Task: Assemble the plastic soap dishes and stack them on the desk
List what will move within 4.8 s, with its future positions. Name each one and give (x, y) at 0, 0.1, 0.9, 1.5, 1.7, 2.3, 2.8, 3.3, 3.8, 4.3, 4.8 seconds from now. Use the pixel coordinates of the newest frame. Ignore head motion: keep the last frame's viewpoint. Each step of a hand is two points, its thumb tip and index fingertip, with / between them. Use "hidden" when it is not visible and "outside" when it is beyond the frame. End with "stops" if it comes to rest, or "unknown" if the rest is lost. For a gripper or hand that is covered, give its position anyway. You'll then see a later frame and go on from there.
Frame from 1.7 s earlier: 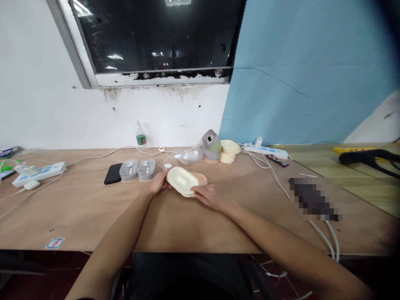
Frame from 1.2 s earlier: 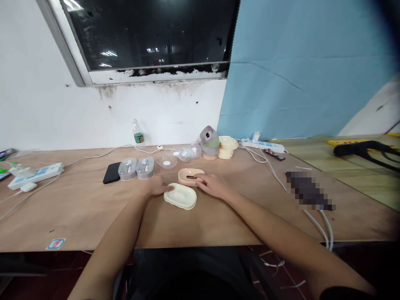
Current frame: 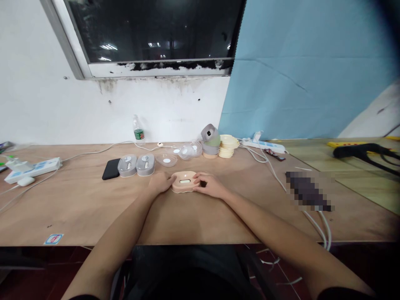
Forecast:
peach soap dish body: (185, 181) (185, 180) (186, 177) (187, 178) (187, 178) (187, 177) (186, 177) (187, 178) (183, 171) (124, 158) (125, 159)
clear plastic lid: (166, 160) (166, 160) (166, 160) (187, 167) (188, 167) (187, 172) (186, 172) (187, 172) (183, 167) (123, 154) (124, 155)
left hand: (177, 175)/(170, 184) (176, 173)/(169, 182) (169, 164)/(167, 163) (175, 166)/(174, 159) (177, 168)/(174, 161) (177, 171)/(176, 168) (176, 170)/(175, 171) (179, 173)/(179, 167) (179, 182)/(181, 162) (132, 159)/(116, 155) (133, 159)/(115, 155)
right hand: (194, 188)/(195, 184) (193, 188)/(194, 184) (195, 181)/(194, 170) (201, 170)/(199, 164) (202, 168)/(200, 165) (198, 172)/(196, 167) (195, 177)/(195, 165) (196, 179)/(193, 168) (196, 177)/(195, 168) (195, 180)/(194, 171) (209, 164)/(208, 163)

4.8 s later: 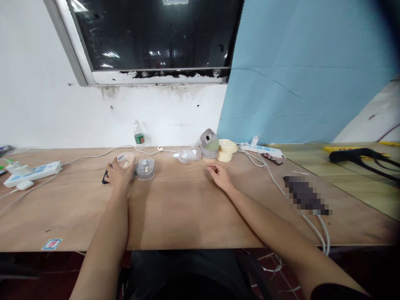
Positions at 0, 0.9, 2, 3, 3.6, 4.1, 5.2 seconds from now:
cream soap dish tray: (227, 145) (225, 144) (184, 181) (183, 183) (182, 182) (181, 184) (183, 187)
grey soap dish body: (208, 138) (208, 138) (208, 138) (208, 138) (204, 132) (183, 168) (184, 181)
clear plastic lid: hidden (184, 156) (184, 156) (177, 162) (164, 164) (164, 164) (168, 167)
left hand: (134, 162)/(116, 158) (184, 181)/(183, 176) (181, 184)/(181, 179) (181, 184)/(180, 178) (180, 181)/(178, 171) (171, 170)/(169, 172) (170, 170)/(167, 166)
right hand: (208, 168)/(208, 167) (225, 149)/(225, 147) (189, 170)/(189, 166) (185, 162)/(184, 151) (208, 139)/(207, 139) (195, 168)/(190, 165) (192, 174)/(191, 177)

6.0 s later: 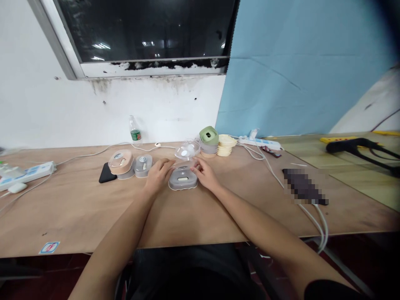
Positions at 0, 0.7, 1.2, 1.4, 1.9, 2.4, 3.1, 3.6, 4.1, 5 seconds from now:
grey soap dish body: (183, 178) (182, 178) (181, 178) (181, 178) (182, 178) (184, 179) (183, 178) (149, 157) (145, 159) (141, 161)
clear plastic lid: (182, 169) (182, 173) (181, 173) (181, 173) (182, 173) (184, 173) (184, 172) (148, 152) (144, 154) (141, 155)
left hand: (172, 167)/(174, 160) (181, 185)/(177, 166) (177, 189)/(175, 167) (175, 191)/(174, 168) (178, 189)/(175, 167) (181, 187)/(178, 168) (179, 189)/(179, 165) (155, 164)/(141, 151) (152, 161)/(140, 156) (167, 166)/(162, 157)
right hand: (192, 167)/(192, 156) (190, 175)/(200, 180) (189, 176)/(198, 180) (189, 177)/(197, 180) (191, 178)/(198, 179) (192, 179)/(199, 177) (192, 171)/(199, 177) (191, 174)/(195, 176) (192, 174)/(195, 175) (229, 147)/(231, 143)

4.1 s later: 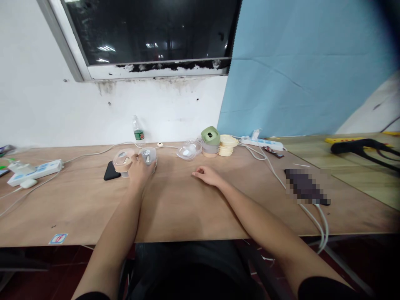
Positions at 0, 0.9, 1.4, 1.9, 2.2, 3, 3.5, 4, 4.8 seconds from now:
cream soap dish tray: (229, 141) (229, 139) (231, 136) (199, 155) (189, 164) (188, 180) (187, 179) (188, 184) (186, 183)
green soap dish body: (211, 136) (211, 136) (211, 136) (211, 136) (211, 136) (211, 135) (197, 154) (188, 176) (186, 176)
left hand: (154, 160)/(143, 155) (169, 165)/(164, 156) (186, 182)/(186, 175) (183, 178)/(178, 160) (174, 167)/(171, 163) (178, 174)/(180, 175) (176, 170)/(170, 156) (178, 175)/(171, 183) (174, 170)/(169, 179)
right hand: (193, 173)/(196, 175) (231, 147)/(232, 143) (227, 146)/(230, 145) (211, 164)/(212, 161) (200, 163)/(201, 166) (214, 143)/(215, 139) (206, 168)/(209, 161) (196, 169)/(204, 177) (196, 160)/(194, 157)

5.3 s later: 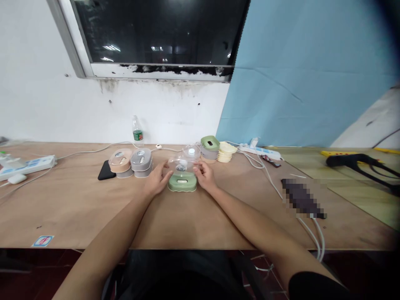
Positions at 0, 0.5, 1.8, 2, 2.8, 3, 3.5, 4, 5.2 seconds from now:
green soap dish body: (182, 182) (182, 183) (164, 167) stops
clear plastic lid: (181, 166) (182, 177) (163, 162) (160, 161) stops
cream soap dish tray: (227, 148) (227, 148) (227, 148) (227, 148) (227, 148) (227, 148) (225, 148) (235, 147) (189, 185)
left hand: (171, 171)/(169, 162) (174, 174)/(167, 185) (170, 176)/(167, 166) (163, 173)/(167, 164) (165, 173)/(166, 165) (166, 174)/(166, 165) (168, 175)/(166, 165) (169, 176)/(167, 165) (187, 193)/(189, 186)
right hand: (194, 167)/(194, 164) (190, 171)/(187, 172) (190, 172)/(190, 166) (194, 168)/(194, 163) (211, 149)/(214, 146) (211, 152)/(215, 148) (226, 153)/(228, 147) (238, 152)/(243, 153) (210, 150)/(213, 146)

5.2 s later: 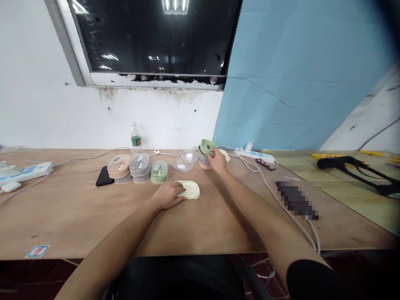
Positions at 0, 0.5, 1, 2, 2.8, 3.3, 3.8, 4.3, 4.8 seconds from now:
green soap dish body: (208, 148) (182, 172) (186, 184) (183, 186) (182, 186) (181, 187) (182, 187) (181, 187) (184, 183)
clear plastic lid: (181, 166) (181, 166) (181, 166) (182, 166) (182, 178) (180, 182) (182, 181) stops
left hand: (186, 198)/(187, 191) (173, 178)/(169, 164) (178, 184)/(176, 173) (172, 180)/(175, 179) (171, 177)/(168, 180) (169, 178)/(167, 181) (170, 178)/(167, 186) (171, 178)/(167, 186) (176, 180)/(172, 177)
right hand: (207, 155)/(209, 151) (193, 177)/(196, 179) (196, 174)/(199, 185) (191, 174)/(188, 169) (192, 172)/(190, 173) (189, 176)/(188, 181) (189, 176)/(190, 182) (188, 190)/(185, 181) (191, 188)/(188, 169)

